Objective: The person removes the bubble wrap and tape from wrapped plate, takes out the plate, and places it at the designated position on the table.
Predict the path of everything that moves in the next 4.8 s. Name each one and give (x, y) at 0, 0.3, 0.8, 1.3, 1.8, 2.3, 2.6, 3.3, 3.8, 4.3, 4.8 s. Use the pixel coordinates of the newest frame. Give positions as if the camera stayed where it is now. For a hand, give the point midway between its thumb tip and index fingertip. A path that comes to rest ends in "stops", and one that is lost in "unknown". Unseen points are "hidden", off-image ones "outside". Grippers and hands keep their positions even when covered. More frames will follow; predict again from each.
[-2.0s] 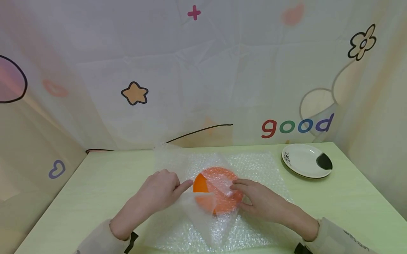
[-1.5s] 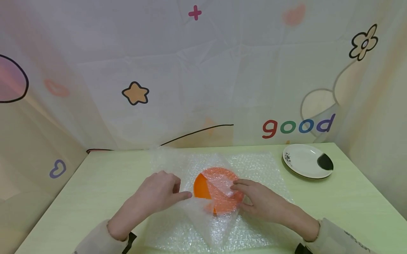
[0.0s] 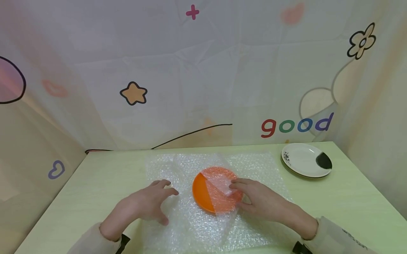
clear bubble wrap sheet: (203, 200) (204, 200) (205, 200) (205, 199) (205, 200) (206, 200) (206, 200) (207, 199) (208, 198) (210, 198) (212, 198)
right hand: (232, 193) (232, 192) (229, 190) (224, 190) (220, 192) (217, 195) (217, 196) (222, 190) (226, 182) (233, 175) (237, 172)

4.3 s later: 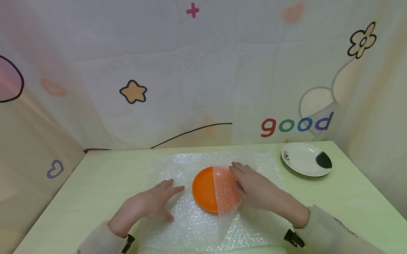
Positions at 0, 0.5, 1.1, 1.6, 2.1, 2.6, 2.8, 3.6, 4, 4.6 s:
clear bubble wrap sheet: (210, 198) (212, 197) (214, 198) (216, 198) (217, 197) stops
right hand: (232, 174) (237, 171) (240, 172) (240, 177) (245, 180) (251, 184) (254, 188) (259, 198) (255, 199) (254, 202)

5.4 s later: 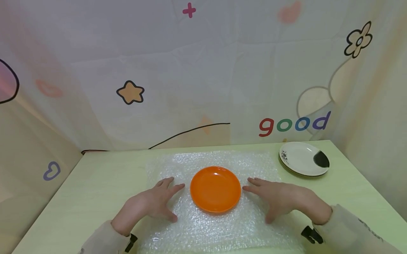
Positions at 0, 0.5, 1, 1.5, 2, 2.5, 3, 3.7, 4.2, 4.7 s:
orange plate: (216, 190) (216, 190) (216, 190) (216, 190) (216, 189) (216, 189) (216, 190) (221, 187) (229, 180) (240, 173)
right hand: (252, 200) (245, 188) (235, 173) (230, 170) (228, 169) (228, 170) (230, 171) (237, 170) (245, 166) (257, 163)

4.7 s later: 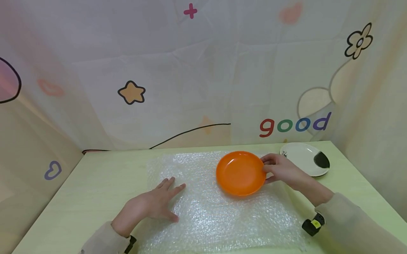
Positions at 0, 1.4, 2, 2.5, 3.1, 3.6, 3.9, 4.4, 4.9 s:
orange plate: (241, 174) (279, 157) (292, 153) (303, 155) (306, 156) stops
right hand: (258, 163) (297, 155) (311, 153) (320, 156) (324, 156) unknown

